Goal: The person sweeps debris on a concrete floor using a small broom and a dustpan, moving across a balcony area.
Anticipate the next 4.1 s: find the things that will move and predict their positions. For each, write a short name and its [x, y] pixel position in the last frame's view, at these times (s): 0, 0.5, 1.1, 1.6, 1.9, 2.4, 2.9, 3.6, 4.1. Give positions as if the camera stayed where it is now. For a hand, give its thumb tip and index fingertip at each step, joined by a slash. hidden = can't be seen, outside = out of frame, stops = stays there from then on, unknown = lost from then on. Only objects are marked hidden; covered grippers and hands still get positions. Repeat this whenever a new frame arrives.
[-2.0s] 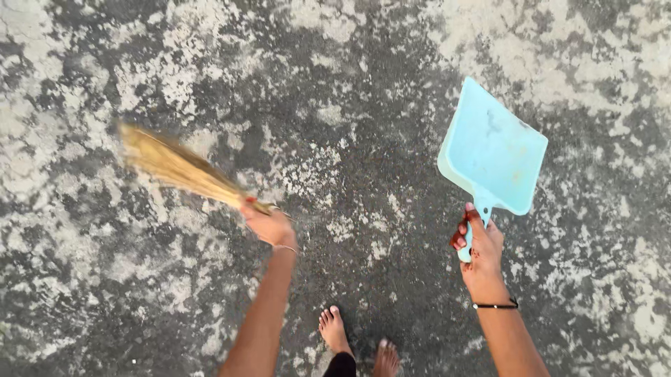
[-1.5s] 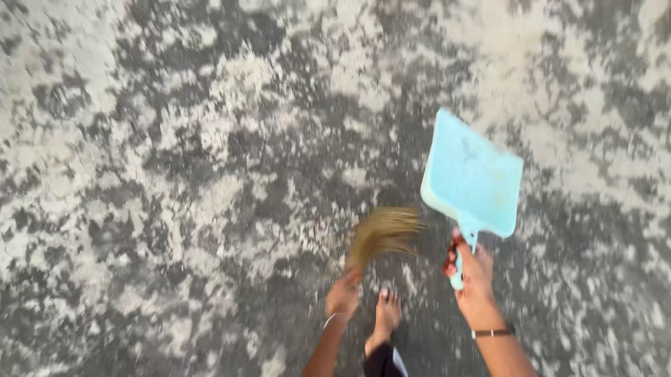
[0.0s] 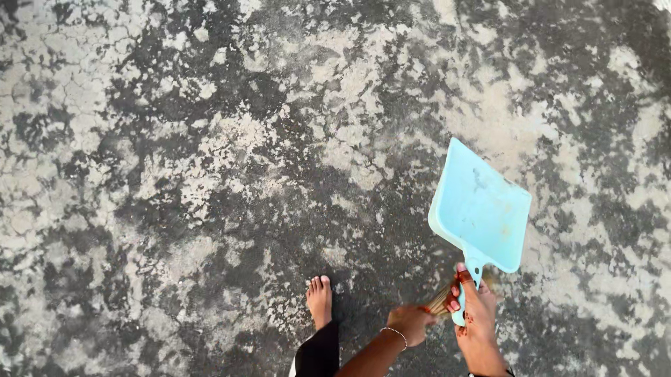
small straw broom: [442, 302] [234, 164] [211, 169] [448, 205] [255, 111] [436, 167] [544, 220] [613, 132] [462, 32]
light blue plastic dustpan: [480, 213] [487, 188] [504, 118] [534, 114] [560, 127] [631, 133] [658, 153] outside outside
left hand: [416, 327]/[430, 316] [291, 212]/[275, 195] [250, 200]/[245, 207] [413, 230]/[424, 225] [314, 141]/[300, 128] [400, 196]/[397, 196] [490, 243]/[505, 244] [565, 178]/[570, 180] [495, 83]/[491, 78]
right hand: [461, 269]/[458, 275] [474, 235]/[469, 241] [494, 167]/[492, 176] [521, 159]/[522, 169] [543, 170]/[543, 178] [608, 176]/[606, 186] [628, 188]/[625, 196] outside outside

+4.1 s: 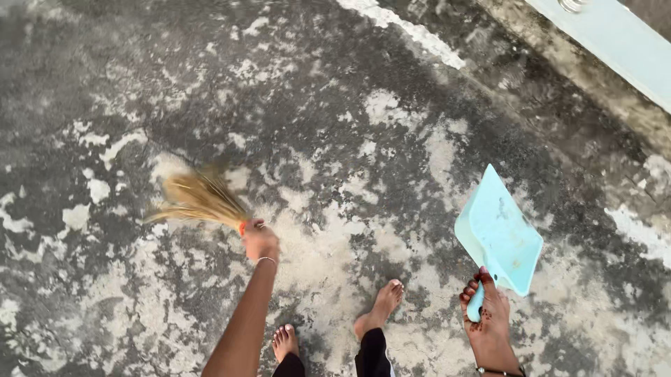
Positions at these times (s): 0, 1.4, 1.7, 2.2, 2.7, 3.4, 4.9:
small straw broom: [210, 203] [349, 62] [453, 125] [218, 113] [330, 174] [249, 204] [179, 52]
light blue plastic dustpan: [498, 236] [567, 195] [532, 167] [474, 156] [374, 62] [260, 57] outside
left hand: [279, 214]/[273, 209] [362, 121]/[360, 116] [408, 200]/[414, 192] [263, 150]/[260, 147] [313, 222]/[313, 217] [236, 244]/[241, 240] [187, 96]/[180, 102]
right hand: [484, 268]/[478, 274] [548, 227]/[539, 232] [515, 200]/[510, 205] [474, 192]/[467, 200] [397, 98]/[393, 109] [292, 87]/[294, 99] outside

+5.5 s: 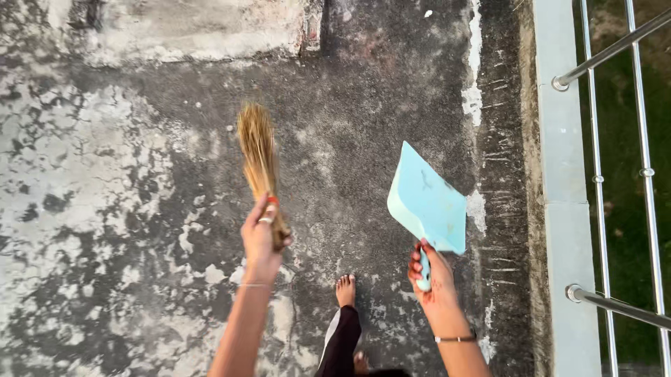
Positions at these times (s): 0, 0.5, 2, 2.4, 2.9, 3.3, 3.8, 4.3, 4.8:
small straw broom: [261, 170] [344, 67] outside outside outside outside outside outside outside
light blue plastic dustpan: [427, 205] [448, 117] outside outside outside outside outside outside outside
left hand: [273, 209]/[269, 191] [338, 83]/[350, 85] outside outside outside outside outside outside outside
right hand: [427, 242]/[420, 248] [461, 155]/[456, 166] outside outside outside outside outside outside outside

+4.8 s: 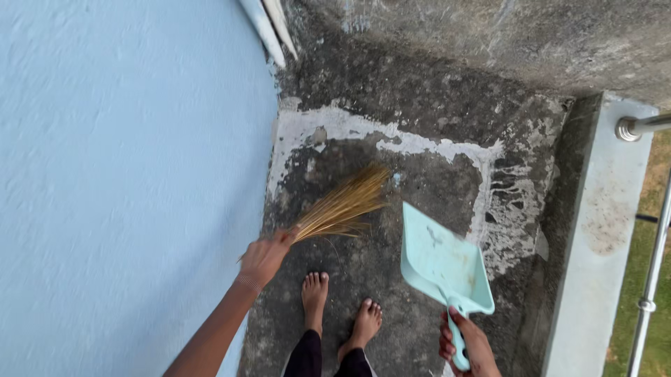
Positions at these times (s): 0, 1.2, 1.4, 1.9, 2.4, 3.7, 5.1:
small straw broom: [333, 209] [418, 181] [410, 180] [439, 222] [432, 126] [451, 224] [326, 156]
light blue plastic dustpan: [443, 266] [496, 260] [501, 273] [516, 279] [539, 278] [539, 194] [413, 44]
left hand: [272, 247]/[293, 227] [351, 196]/[356, 184] [367, 190]/[375, 180] [390, 193]/[414, 193] [377, 161]/[391, 143] [444, 273]/[435, 251] [382, 145]/[365, 157]
right hand: [454, 308]/[443, 316] [505, 308]/[488, 314] [509, 319]/[494, 326] [525, 324]/[507, 326] [546, 326]/[527, 325] [555, 244]/[534, 249] [473, 66]/[472, 86]

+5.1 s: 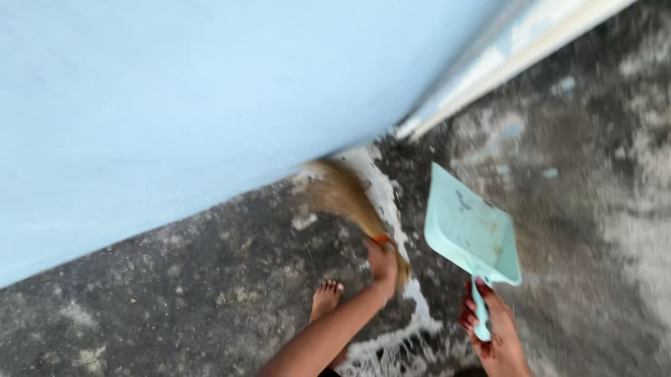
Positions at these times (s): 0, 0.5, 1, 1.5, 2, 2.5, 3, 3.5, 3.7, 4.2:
small straw broom: [354, 207] [254, 252] [419, 258] [207, 320] [258, 316] [293, 329] [264, 354] outside [323, 353] outside
light blue plastic dustpan: [471, 232] [449, 208] [376, 204] [253, 234] [246, 236] [167, 277] [107, 314] [77, 338] [55, 345] [69, 316]
left hand: [388, 246]/[371, 237] [381, 253]/[372, 247] [434, 296]/[435, 282] [264, 322]/[255, 328] [280, 344]/[285, 346] [303, 366]/[305, 368] outside [233, 363]/[239, 361] [264, 350]/[263, 342] outside
right hand: [481, 287]/[467, 294] [474, 245]/[463, 255] [418, 222]/[415, 238] [299, 238]/[306, 250] [280, 227]/[287, 240] [210, 267]/[222, 277] [144, 304]/[160, 310] [106, 315]/[122, 320] [88, 320]/[105, 323] [90, 292]/[106, 295]

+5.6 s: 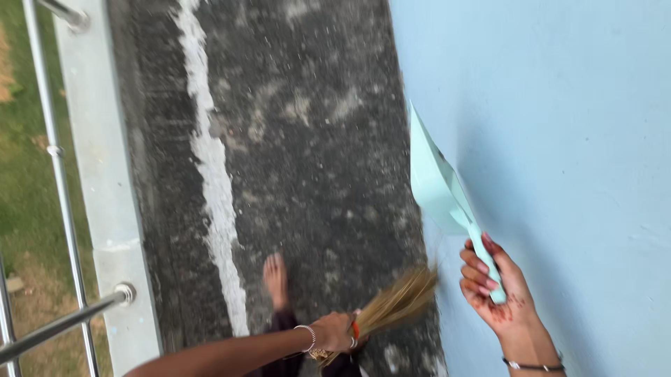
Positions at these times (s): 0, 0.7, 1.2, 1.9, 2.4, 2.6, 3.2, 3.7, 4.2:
small straw broom: [390, 306] [343, 280] [331, 170] [231, 164] [269, 42] [249, 206] [216, 171] [211, 81] [291, 57]
light blue plastic dustpan: [440, 186] [424, 163] [414, 119] [368, 57] [353, 15] [360, 13] [341, 11] [336, 29] [351, 37]
left hand: [352, 337]/[352, 313] [305, 278]/[302, 276] [284, 202]/[292, 204] [259, 141]/[268, 146] [317, 91]/[318, 96] [283, 140]/[287, 145] [280, 133]/[280, 137] [252, 99]/[252, 107] [315, 106]/[307, 110]
right hand: [487, 241]/[472, 252] [465, 217]/[451, 223] [448, 161]/[438, 169] [406, 100]/[397, 107] [398, 44]/[391, 52] [404, 37]/[397, 46] [384, 32]/[377, 41] [380, 52]/[372, 57] [394, 60]/[385, 67]

